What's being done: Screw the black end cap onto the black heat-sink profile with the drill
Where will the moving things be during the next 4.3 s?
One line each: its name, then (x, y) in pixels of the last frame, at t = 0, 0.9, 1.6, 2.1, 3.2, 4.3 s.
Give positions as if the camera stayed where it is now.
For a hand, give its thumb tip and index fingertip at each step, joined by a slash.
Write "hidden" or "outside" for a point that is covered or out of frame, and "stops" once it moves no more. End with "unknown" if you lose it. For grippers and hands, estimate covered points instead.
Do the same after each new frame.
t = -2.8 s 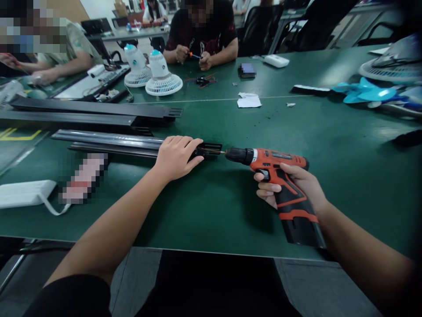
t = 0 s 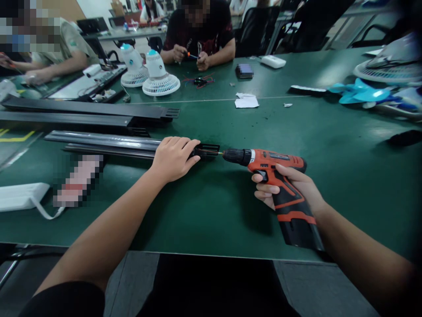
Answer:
right hand: (272, 167)/(257, 165) (276, 167)/(258, 174) (274, 168)/(254, 164) (272, 167)/(249, 170) (278, 163)/(246, 176) (283, 167)/(251, 177)

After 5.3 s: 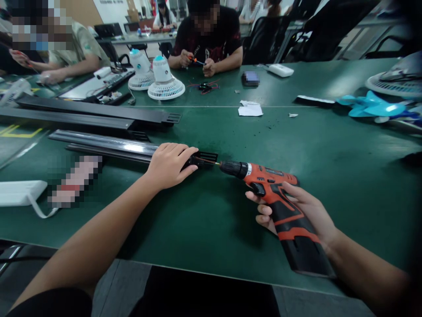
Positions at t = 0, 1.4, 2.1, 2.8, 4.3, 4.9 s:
left hand: (197, 165)/(196, 151) (196, 164)/(196, 151) (194, 164)/(193, 144) (191, 167)/(183, 148) (193, 166)/(194, 145) (192, 163)/(194, 150)

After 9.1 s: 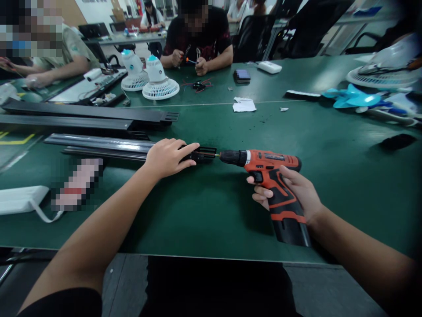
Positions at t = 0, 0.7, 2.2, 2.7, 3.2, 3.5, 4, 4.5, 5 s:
right hand: (276, 166)/(254, 175) (275, 166)/(255, 175) (278, 165)/(248, 165) (293, 152)/(248, 164) (291, 153)/(245, 168) (276, 162)/(246, 169) (270, 170)/(249, 172) (272, 174)/(253, 174) (273, 171)/(254, 177)

